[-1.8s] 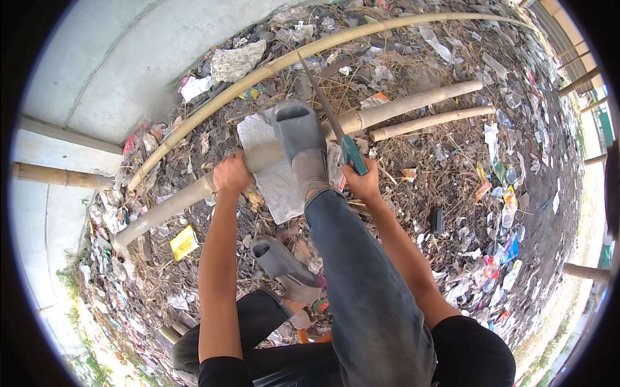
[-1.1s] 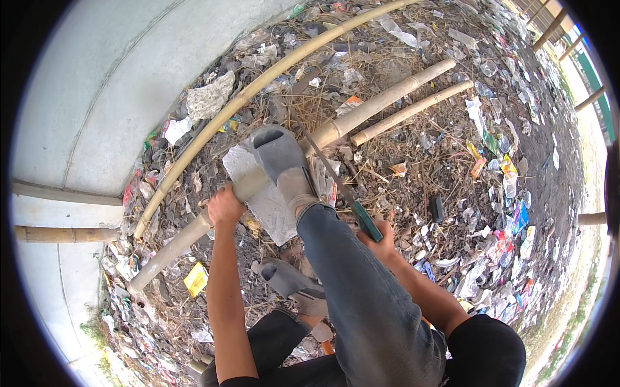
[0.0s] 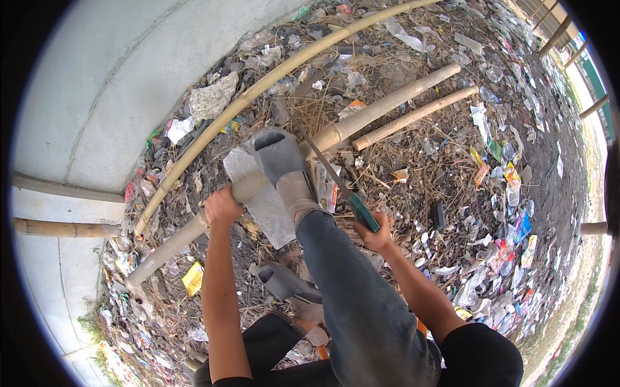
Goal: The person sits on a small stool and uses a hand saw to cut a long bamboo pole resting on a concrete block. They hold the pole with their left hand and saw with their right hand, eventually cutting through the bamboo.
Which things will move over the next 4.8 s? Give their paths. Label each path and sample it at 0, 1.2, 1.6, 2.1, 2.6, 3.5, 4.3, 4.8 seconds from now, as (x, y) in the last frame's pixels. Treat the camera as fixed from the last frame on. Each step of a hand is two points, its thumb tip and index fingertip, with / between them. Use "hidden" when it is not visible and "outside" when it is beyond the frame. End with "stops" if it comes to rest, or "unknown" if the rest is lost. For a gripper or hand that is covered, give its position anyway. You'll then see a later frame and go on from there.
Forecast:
hand saw with green handle: (339, 181) (350, 201) (354, 207) (354, 210) (344, 182) (352, 207) (325, 160) (351, 187)
right hand: (353, 224)/(357, 226) (379, 260)/(383, 265) (374, 258)/(378, 261) (377, 262)/(379, 265) (359, 218)/(364, 221) (371, 256)/(378, 260) (334, 199)/(339, 202) (367, 235)/(373, 238)

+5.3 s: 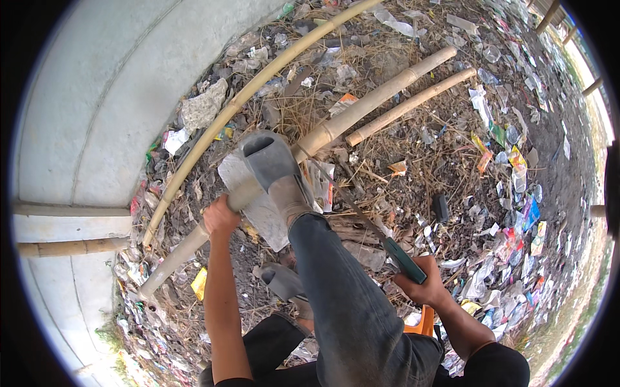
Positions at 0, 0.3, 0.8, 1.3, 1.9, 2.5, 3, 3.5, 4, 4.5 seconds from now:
hand saw with green handle: (363, 218) (300, 141) (315, 173) (367, 190) (342, 194) (342, 191) (343, 190) (296, 133) (351, 188) (327, 170)
thick pale bamboo pole: (252, 189) (254, 184) (251, 186) (251, 183) (253, 181) (260, 177) (259, 177) stops
left hand: (233, 211)/(227, 198) (236, 208)/(231, 195) (233, 212)/(227, 195) (233, 211)/(225, 193) (243, 209)/(221, 196) (214, 190)/(214, 191) (233, 185)/(224, 194) (231, 186)/(226, 200) stops
right hand: (397, 279)/(407, 282) (311, 173)/(320, 175) (328, 212)/(333, 216) (377, 242)/(383, 248) (363, 236)/(371, 246) (379, 246)/(387, 257) (377, 240)/(386, 251) (326, 160)/(336, 167) (385, 246)/(394, 254) (352, 213)/(361, 222)

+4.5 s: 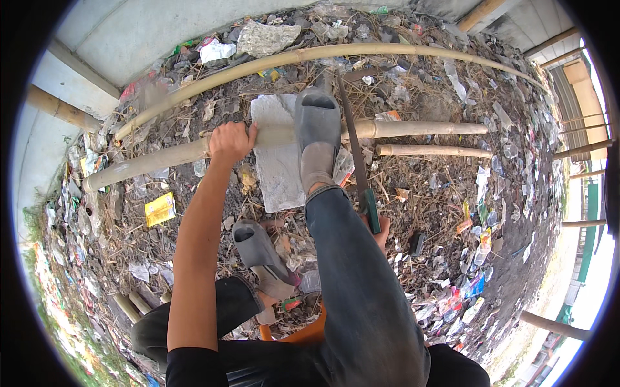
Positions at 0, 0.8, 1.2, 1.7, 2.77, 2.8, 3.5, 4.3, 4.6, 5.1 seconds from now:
hand saw with green handle: (358, 163) (362, 186) (353, 112) (358, 123) (365, 201) (362, 198) (362, 170) (367, 105) (357, 154) (356, 131)
left hand: (255, 124)/(240, 135) (259, 121)/(241, 132) (257, 121)/(240, 131) (255, 123)/(239, 134) (253, 123)/(237, 133) (251, 124)/(235, 134) (254, 125)/(238, 137) (252, 123)/(237, 133) (262, 133)/(242, 134) (246, 148)/(246, 136)
right hand: (360, 211)/(363, 222) (364, 243)/(365, 253) (356, 154)/(358, 166) (356, 170)/(359, 181) (366, 269)/(368, 276) (365, 272)/(367, 280) (363, 217)/(367, 224) (361, 141)/(363, 151) (362, 212)/(365, 218) (359, 172)/(361, 184)

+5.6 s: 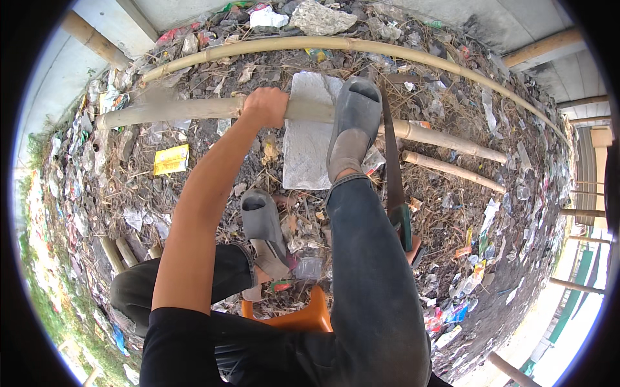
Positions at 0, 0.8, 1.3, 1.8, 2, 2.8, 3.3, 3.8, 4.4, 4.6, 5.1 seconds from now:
hand saw with green handle: (393, 174) (388, 117) (387, 111) (389, 129) (389, 168) (389, 160) (382, 179) (422, 144) (393, 204) (381, 195) (388, 189)
thick pale bamboo pole: (321, 112) (320, 109) (319, 109) (322, 111) (320, 114) (322, 113) (316, 114) (308, 113) stops
right hand: (398, 219)/(394, 226) (385, 163)/(387, 172) (387, 152)/(388, 163) (383, 176)/(383, 188) (384, 222)/(382, 235) (382, 209)/(382, 220) (374, 228)/(372, 231) (395, 198)/(390, 206) (377, 258)/(376, 265) (371, 249)/(369, 253) (379, 238)/(378, 247)

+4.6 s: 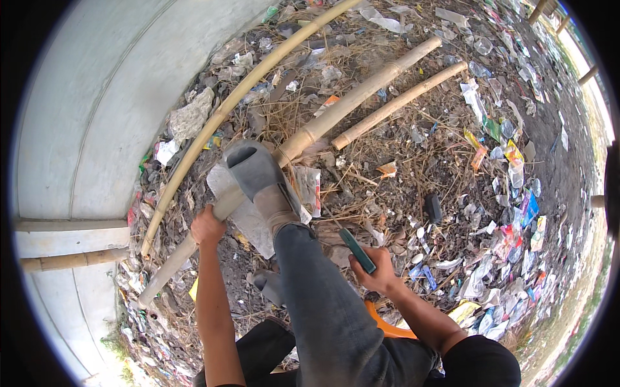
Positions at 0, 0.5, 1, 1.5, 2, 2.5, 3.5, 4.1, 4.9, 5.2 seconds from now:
hand saw with green handle: (325, 211) (324, 203) (308, 181) (330, 199) (343, 228) (281, 156) (355, 183) (342, 211) (331, 220) (332, 213)
left hand: (221, 221)/(212, 211) (223, 223)/(214, 211) (225, 219)/(217, 205) (223, 221)/(213, 209) (222, 221)/(213, 211) (222, 226)/(213, 215) (220, 224)/(214, 207) (221, 240)/(207, 223) (228, 225)/(221, 212) (225, 220)/(222, 211)
right hand: (353, 260)/(356, 263) (350, 248)/(358, 255) (324, 211)/(325, 212) (359, 247)/(363, 250) (373, 282)/(380, 289) (299, 185)/(307, 191) (369, 247)/(373, 253) (366, 263)/(369, 263) (360, 259)/(371, 271) (365, 255)/(377, 266)

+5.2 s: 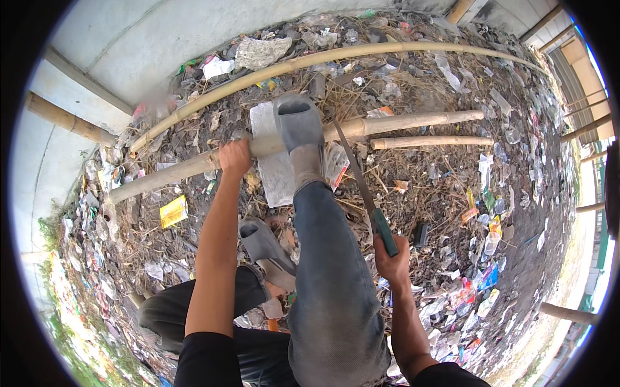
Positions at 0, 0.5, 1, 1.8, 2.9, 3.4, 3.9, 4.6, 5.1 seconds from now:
hand saw with green handle: (364, 190) (371, 176) (363, 155) (359, 154) (356, 135) (362, 172) (362, 184) (358, 186) (359, 201)
right hand: (376, 236)/(379, 250) (392, 220)/(394, 236) (384, 192)/(386, 204) (379, 192)/(381, 207) (375, 169)/(379, 178) (382, 227)/(383, 243) (377, 241)/(378, 255) (373, 247)/(375, 261) (367, 248)/(369, 261)

